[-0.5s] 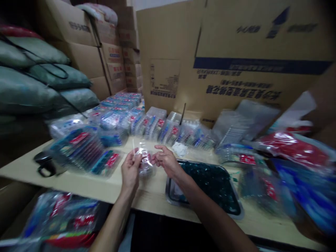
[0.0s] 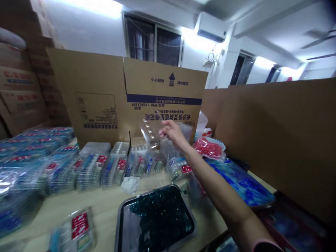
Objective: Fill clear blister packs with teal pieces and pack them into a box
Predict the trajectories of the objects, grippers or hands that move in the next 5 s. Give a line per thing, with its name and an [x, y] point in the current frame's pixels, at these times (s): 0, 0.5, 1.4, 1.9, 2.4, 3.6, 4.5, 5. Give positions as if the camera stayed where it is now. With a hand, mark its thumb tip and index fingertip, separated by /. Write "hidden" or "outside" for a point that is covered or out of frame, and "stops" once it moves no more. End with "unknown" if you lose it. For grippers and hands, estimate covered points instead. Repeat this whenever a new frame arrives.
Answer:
clear plastic blister tray: [151, 133] [150, 141] [112, 239] [115, 232] hidden hidden hidden outside
blister pack with blue pen and red pieces: [74, 230] [74, 223] [67, 218] stops
blister pack with blue pen and red pieces: [75, 235] [75, 230] [66, 225] stops
small teal square piece: hidden hidden hidden [157, 203] [137, 215] [137, 227] [108, 240] [92, 247]
right hand: [163, 132]/[163, 125] [163, 141]/[163, 136] [163, 211]/[158, 205] [158, 206]/[156, 200] [143, 219]/[135, 216] [143, 226]/[141, 229] [142, 228]/[137, 228] [154, 209]/[151, 203]

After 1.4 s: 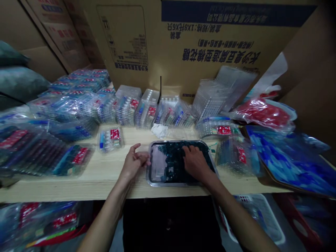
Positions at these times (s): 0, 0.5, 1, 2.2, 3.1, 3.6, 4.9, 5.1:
clear plastic blister tray: [143, 162] [145, 159] hidden hidden hidden [127, 175] [116, 179] [116, 179]
small teal square piece: hidden [184, 148] [164, 153] [162, 160] [138, 161] [129, 161] [125, 160] [125, 160]
left hand: [151, 155]/[141, 144] [153, 152]/[148, 145] [163, 155]/[160, 151] [161, 162]/[163, 159] [156, 153]/[160, 155] [129, 160]/[133, 157] [159, 155]/[157, 152] [160, 158]/[157, 153]
right hand: [186, 156]/[182, 150] [182, 151]/[181, 146] [168, 157]/[161, 153] [167, 161]/[165, 162] [166, 162]/[162, 160] [177, 152]/[174, 147] [162, 156]/[159, 155] [162, 157]/[159, 156]

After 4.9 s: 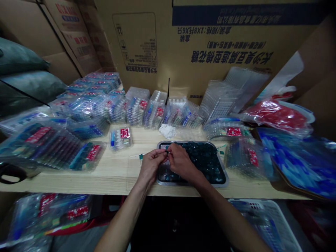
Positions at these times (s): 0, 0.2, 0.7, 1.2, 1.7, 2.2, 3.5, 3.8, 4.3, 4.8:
small teal square piece: [167, 151] [167, 153] [144, 153] [142, 155] [141, 157] [139, 159] stops
small teal square piece: hidden hidden hidden hidden [167, 155] [160, 160] [140, 164] stops
left hand: [169, 154]/[166, 151] [169, 156]/[166, 151] [147, 155]/[144, 151] [142, 163]/[146, 162] [159, 155]/[160, 153] [160, 162]/[159, 157] [143, 166]/[143, 159] [162, 162]/[163, 160] [157, 164]/[156, 160] [159, 164]/[158, 160]
right hand: [171, 155]/[168, 154] [171, 156]/[168, 155] [177, 154]/[172, 152] [186, 156]/[182, 153] [172, 156]/[165, 154] [165, 160]/[162, 158] [170, 173]/[166, 171] [165, 166]/[162, 163] [161, 167]/[159, 164] [162, 165]/[161, 164]

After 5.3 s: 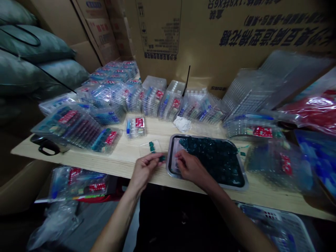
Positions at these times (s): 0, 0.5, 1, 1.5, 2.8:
left hand: [159, 158]/[162, 153] [151, 159]/[156, 157] [155, 159]/[159, 157] [179, 152]/[177, 149] [159, 164]/[162, 164]
right hand: [179, 160]/[176, 158] [200, 153]/[197, 152] [198, 149]/[196, 149] [179, 155]/[177, 154] [169, 175]/[163, 175]

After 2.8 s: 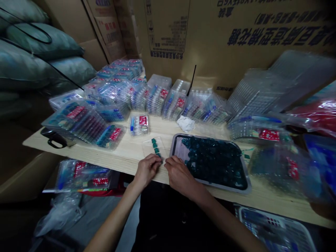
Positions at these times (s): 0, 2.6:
clear plastic blister tray: [154, 151] [134, 126]
small teal square piece: [154, 141] [132, 119]
small teal square piece: [155, 146] [133, 122]
small teal square piece: [156, 150] [132, 125]
small teal square piece: [158, 155] [136, 129]
left hand: [160, 162]/[163, 161] [129, 129]/[129, 130]
right hand: [170, 173]/[165, 173] [140, 127]/[144, 127]

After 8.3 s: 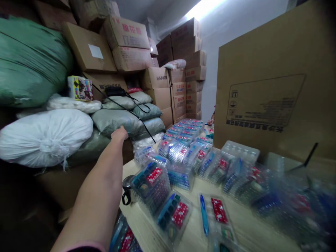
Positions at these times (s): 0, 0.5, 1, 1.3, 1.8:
small teal square piece: hidden hidden [229, 247] outside [222, 230]
small teal square piece: hidden hidden outside outside [220, 244]

